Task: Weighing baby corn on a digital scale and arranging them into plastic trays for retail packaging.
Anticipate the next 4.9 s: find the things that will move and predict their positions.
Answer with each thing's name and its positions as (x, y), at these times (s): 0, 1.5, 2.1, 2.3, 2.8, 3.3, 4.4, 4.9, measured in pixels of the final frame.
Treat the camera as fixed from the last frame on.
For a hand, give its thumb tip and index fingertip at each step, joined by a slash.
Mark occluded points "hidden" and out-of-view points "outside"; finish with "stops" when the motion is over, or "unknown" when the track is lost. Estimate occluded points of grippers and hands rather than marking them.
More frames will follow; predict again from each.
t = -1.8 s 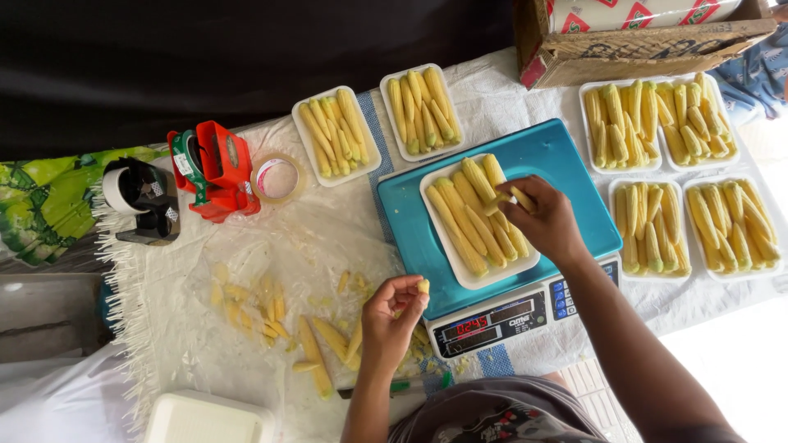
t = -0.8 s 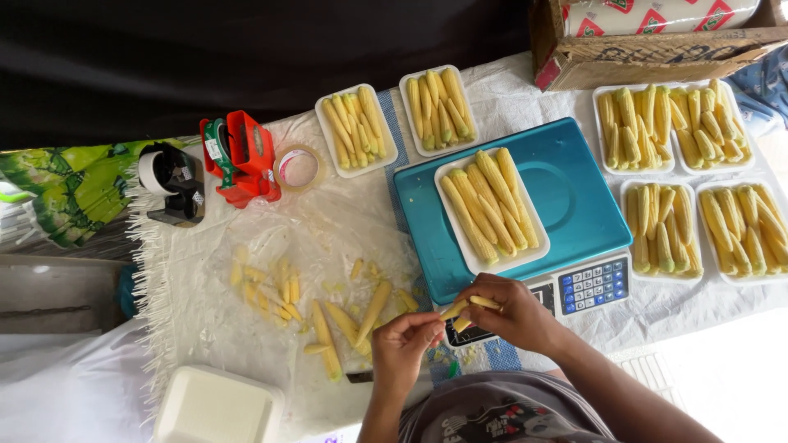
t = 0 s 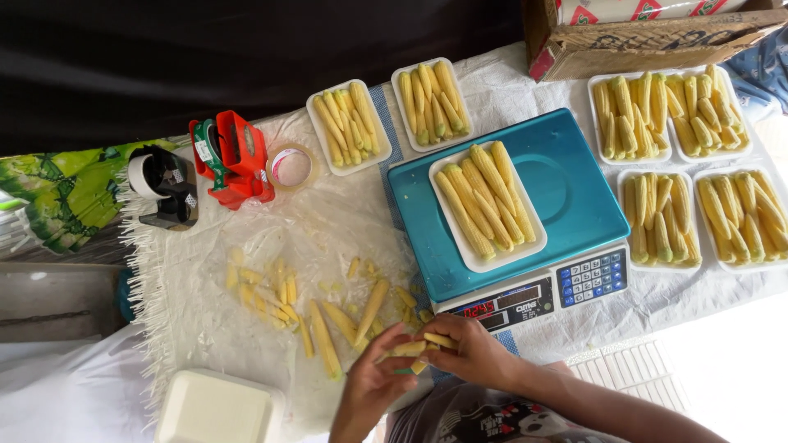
short baby corn cob: (440, 340) (489, 150) (494, 146) (487, 153) (486, 182) (496, 206) stops
small baby corn piece: (408, 349) (395, 337) (392, 336) (393, 336) (393, 336) (399, 335) (400, 346) (417, 343)
broken baby corn piece: (419, 365) (412, 333) (409, 331) (410, 331) (411, 330) (418, 331) (417, 344) (432, 346)
left hand: (416, 380)/(402, 326) (407, 341)/(403, 327) (406, 340)/(403, 324) (406, 339)/(404, 325) (408, 339)/(405, 325) (413, 339)/(411, 327) (412, 353)/(410, 334) (426, 353)/(425, 337)
right hand: (422, 354)/(418, 343) (503, 150)/(494, 148) (500, 150)/(497, 141) (495, 154)/(486, 146) (497, 192)/(496, 187) (516, 223)/(518, 211) (595, 215)/(589, 208) (518, 311)/(492, 305)

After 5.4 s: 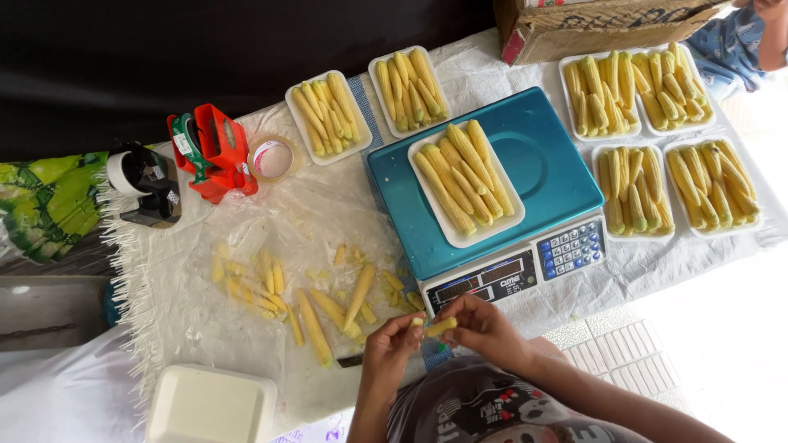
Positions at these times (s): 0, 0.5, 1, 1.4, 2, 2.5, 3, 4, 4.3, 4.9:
small baby corn piece: (417, 322) (426, 325) (430, 291) (446, 249) (353, 276) hidden hidden hidden hidden hidden
broken baby corn piece: (441, 326) (447, 320) (489, 253) (510, 235) (455, 286) (391, 324) (363, 343) hidden hidden hidden
slender baby corn cob: hidden hidden hidden hidden (268, 353) (268, 353) (272, 341) (362, 336) (375, 319) (422, 304)
left hand: (420, 327)/(423, 315) (430, 335)/(427, 323) (434, 298)/(434, 287) (445, 258)/(447, 238) (352, 286)/(347, 273) (363, 346)/(353, 334) (307, 337)/(300, 339) (348, 317)/(348, 309) (369, 316)/(355, 298) (414, 314)/(413, 299)
right hand: (443, 337)/(445, 323) (450, 324)/(444, 312) (493, 263)/(500, 259) (508, 244)/(516, 233) (462, 292)/(454, 276) (397, 328)/(385, 316) (378, 325)/(365, 315) (410, 340)/(402, 343) (434, 375)/(402, 345) (444, 304)/(437, 301)

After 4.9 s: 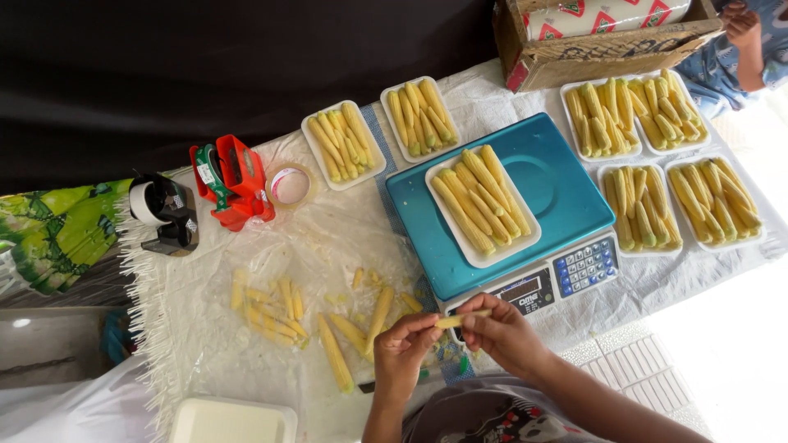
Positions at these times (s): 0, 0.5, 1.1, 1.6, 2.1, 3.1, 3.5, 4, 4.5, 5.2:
slender baby corn cob: (456, 321) (507, 177) (476, 172) (473, 169) (460, 172) (466, 179) (466, 179) hidden hidden hidden
left hand: (440, 332)/(438, 318) (417, 324)/(418, 322) (412, 323)/(413, 321) (406, 327)/(406, 324) (405, 328)/(405, 325) (393, 340)/(394, 347) (382, 357)/(388, 380) (430, 318)/(428, 305) (447, 226)/(443, 219) (427, 232)/(417, 230)
right hand: (469, 322)/(462, 319) (499, 180)/(501, 178) (481, 182)/(473, 172) (478, 170)/(472, 173) (469, 175)/(452, 166) (573, 175)/(570, 171) (541, 241)/(532, 234) (544, 197)/(533, 188) (526, 195)/(517, 192) (553, 189)/(543, 185)

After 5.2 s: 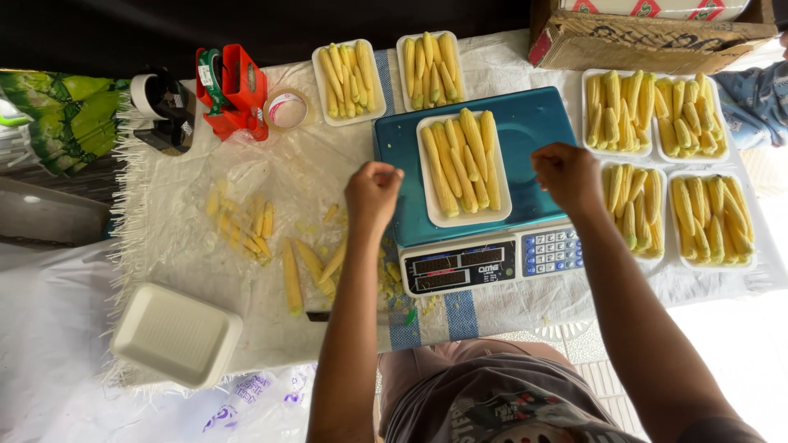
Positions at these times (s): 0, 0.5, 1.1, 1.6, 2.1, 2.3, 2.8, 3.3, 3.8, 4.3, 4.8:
white foam tray of baby corn: (463, 167) (463, 167) (463, 167) (464, 166) (469, 158) (484, 105) (520, 6) (496, 26) (484, 62) (489, 72) (475, 56)
white foam tray of baby corn: (431, 70) (431, 70) (431, 70) (431, 70) (431, 70) (431, 70) (438, 71) (430, 76) (419, 79) (412, 74) (412, 74)
left hand: (403, 175)/(395, 173) (362, 165)/(364, 166) (364, 167)/(367, 167) (426, 183)/(422, 178) (431, 173)/(427, 164) (443, 120)/(442, 113) (451, 20)/(446, 5) (470, 56)/(455, 13) (453, 70)/(433, 18) (447, 47)/outside (324, 195)/(317, 202)
right hand: (541, 164)/(532, 159) (596, 152)/(587, 150) (593, 152)/(583, 149) (521, 173)/(515, 175) (513, 168)/(507, 166) (527, 111)/(526, 115) (557, 31)/(557, 23) (532, 45)/(532, 40) (517, 71)/(517, 67) (519, 83)/(521, 83) (608, 127)/(608, 135)

